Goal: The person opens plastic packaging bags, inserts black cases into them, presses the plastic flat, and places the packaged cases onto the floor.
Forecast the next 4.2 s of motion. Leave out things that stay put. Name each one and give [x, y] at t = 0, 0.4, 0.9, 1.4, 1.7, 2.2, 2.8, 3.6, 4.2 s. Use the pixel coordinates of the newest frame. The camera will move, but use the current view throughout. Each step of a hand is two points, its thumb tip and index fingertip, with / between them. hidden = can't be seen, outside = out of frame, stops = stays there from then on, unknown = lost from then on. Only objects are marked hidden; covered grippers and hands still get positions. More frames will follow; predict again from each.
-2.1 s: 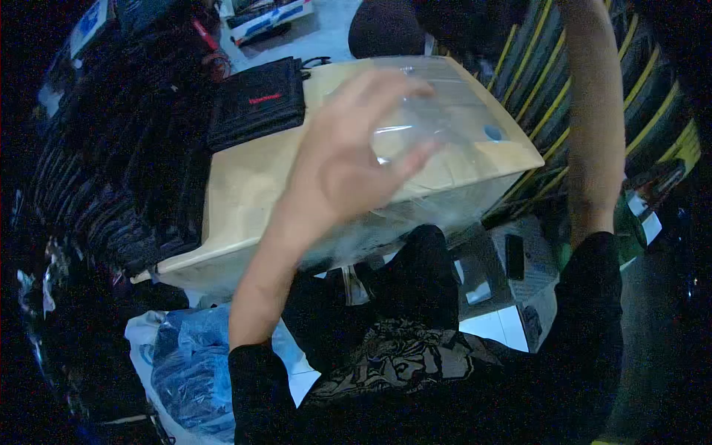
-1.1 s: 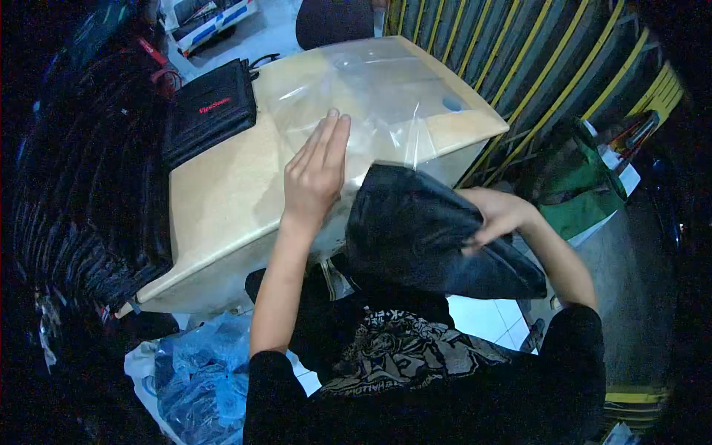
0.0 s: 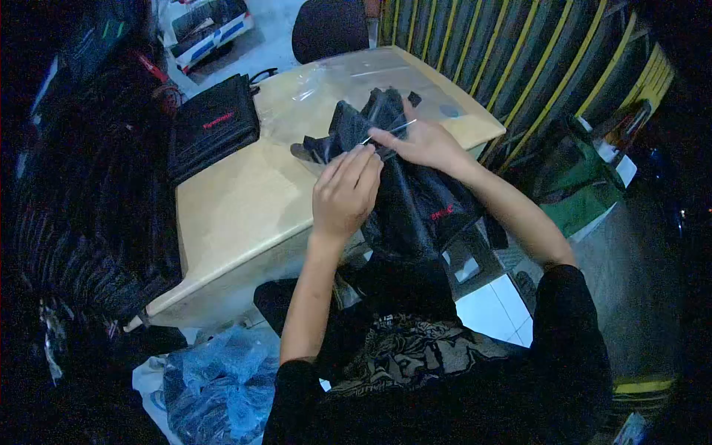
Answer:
black case with red logo: [398, 178] [376, 177] [383, 178] [398, 161] [392, 154] [372, 153] [395, 151] [380, 138] [425, 163]
clear plastic bag: [339, 117] [325, 129] [352, 133] [382, 128] [383, 134] [369, 151] [403, 163] [390, 147] [428, 167]
left hand: [379, 169]/[376, 158] [362, 196]/[360, 189] [359, 198]/[359, 192] [391, 194]/[392, 188] [406, 205]/[409, 196] [435, 229]/[437, 216] [468, 259]/[468, 242] [464, 108]/[457, 104] [474, 123]/[476, 112]
right hand: [379, 134]/[413, 94] [391, 125]/[390, 103] [465, 213]/[476, 196] [433, 227]/[439, 210] [430, 199]/[434, 190] [427, 160]/[408, 174] [414, 163]/[411, 148] [416, 169]/[430, 146] [471, 140]/[477, 125]

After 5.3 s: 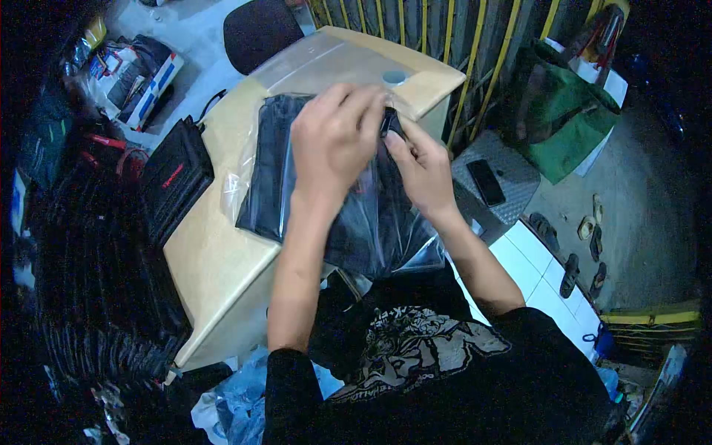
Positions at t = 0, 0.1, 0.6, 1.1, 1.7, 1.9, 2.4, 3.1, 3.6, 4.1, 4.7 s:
black case with red logo: [345, 195] [309, 191] [313, 179] [299, 172] [301, 154] [302, 150] [296, 146] [293, 140] [304, 148] [298, 143] [296, 146]
clear plastic bag: [347, 195] [348, 217] [329, 204] [322, 200] [329, 182] [328, 178] [323, 186] [312, 179] [327, 185] [321, 181] [320, 184]
left hand: [383, 101]/[381, 96] [412, 124]/[414, 113] [475, 205]/[470, 196] [448, 219]/[463, 179] [383, 237]/[394, 198] [350, 260]/[353, 225] [302, 290]/[304, 261] [249, 122]/[249, 115] [268, 113]/[254, 112] [286, 146]/[271, 134] [266, 212]/[239, 202]
right hand: [386, 138]/[388, 114] [379, 145]/[384, 125] [378, 144]/[378, 146] [360, 192]/[355, 161] [365, 136]/[332, 141] [366, 131]/[334, 132] [311, 164]/[299, 169] [293, 96]/[292, 82] [287, 102]/[297, 85] [313, 148]/[314, 120] [378, 142]/[388, 140]

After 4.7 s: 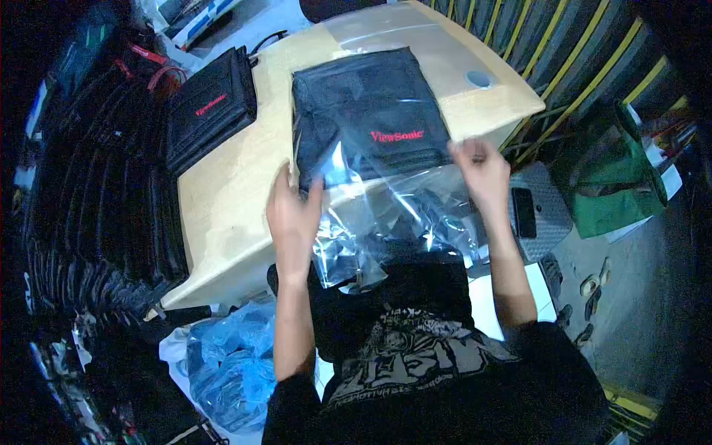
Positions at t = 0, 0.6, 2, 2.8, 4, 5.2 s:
black case with red logo: [367, 117] [365, 140] [260, 356] [345, 436] outside hidden
clear plastic bag: [380, 167] [380, 183] [291, 382] [348, 429] outside hidden
clear plastic bag: [412, 39] [412, 39] [412, 39] [412, 39] [412, 39] [399, 57]
left hand: [312, 177]/[283, 157] [311, 229]/[317, 236] outside outside [325, 439]/[326, 441] [386, 92]/[380, 69]
right hand: [454, 144]/[463, 145] [461, 182]/[460, 195] [398, 236]/[380, 238] [336, 402]/[341, 395] [315, 329]/[312, 328] [432, 77]/[433, 77]

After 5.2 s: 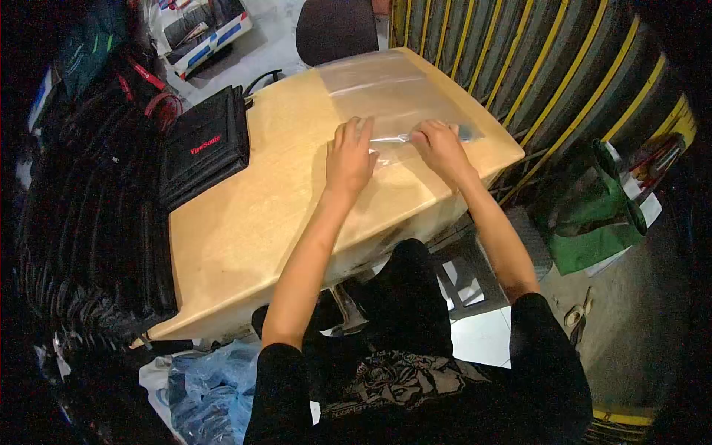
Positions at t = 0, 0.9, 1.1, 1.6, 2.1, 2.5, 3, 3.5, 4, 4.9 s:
clear plastic bag: [387, 109] [386, 104] [386, 105] [382, 103] [396, 95] [400, 62] [397, 89] [414, 77] [323, 167] [320, 208]
left hand: [373, 150]/[369, 128] [372, 144]/[372, 138] [361, 148]/[372, 130] [360, 162]/[385, 143] [367, 165]/[382, 158] [384, 125]/[385, 121] [374, 44]/[370, 38] [314, 43]/[319, 39] [309, 259]/[314, 243] [340, 156]/[331, 152]
right hand: [417, 135]/[418, 134] [409, 143]/[412, 140] [410, 137]/[414, 136] [417, 103]/[417, 106] [424, 45]/[426, 45] [425, 8]/[425, 6] [455, 98]/[446, 88] [506, 45]/[499, 39] [316, 235]/[312, 229] [323, 252]/[309, 241]

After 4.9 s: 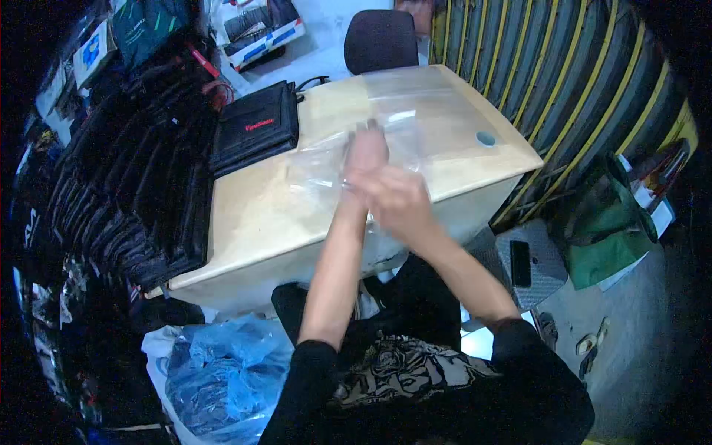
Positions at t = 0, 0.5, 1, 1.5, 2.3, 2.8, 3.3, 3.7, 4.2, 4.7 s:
clear plastic bag: [362, 167] [375, 182] [382, 182] [401, 179] [393, 200] [383, 199] [396, 197] [387, 200] [391, 186] [392, 126]
left hand: [380, 139]/[372, 137] [355, 84]/[358, 92] [365, 76]/[304, 85] [411, 61]/[363, 67] [370, 110]/[357, 120] [331, 131]/[323, 127] [360, 95]/[347, 92] [336, 109]/[327, 105] [342, 103]/[343, 105] [388, 190]/[372, 166]
right hand: [361, 195]/[352, 183] [436, 280]/[431, 267] [467, 289]/[473, 274] [427, 154]/[433, 141] [391, 141]/[393, 131] [426, 112]/[406, 109] [411, 119]/[428, 113] [399, 123]/[415, 109] [382, 175]/[431, 143] [384, 146]/[406, 120]

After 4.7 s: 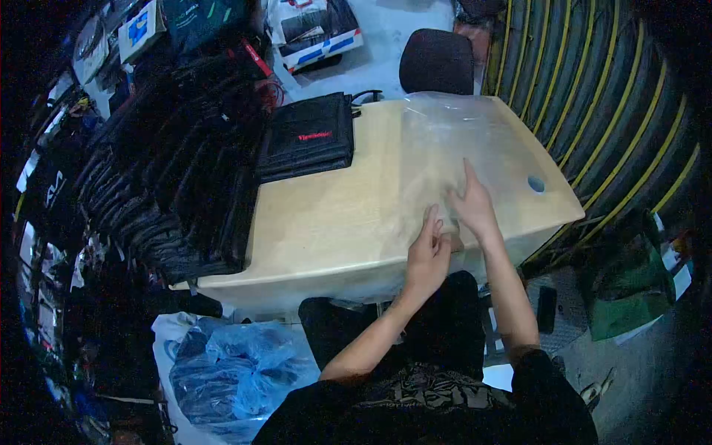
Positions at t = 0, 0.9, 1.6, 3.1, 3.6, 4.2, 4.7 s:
black case with red logo: [306, 133] [298, 136] [298, 136] [279, 150] [273, 148] [306, 102] [521, 159]
left hand: [446, 233]/[433, 206] [291, 280]/[298, 271] [304, 269]/[312, 260] [218, 194]/[218, 162] [234, 179]/[208, 165] [312, 103]/[244, 68] [399, 217]/[407, 190]
right hand: [446, 186]/[469, 162] [324, 137]/[337, 143] [331, 146]/[340, 146] [338, 130]/[340, 97] [337, 121]/[339, 90] [258, 138]/[290, 51] [534, 55]/[527, 47]

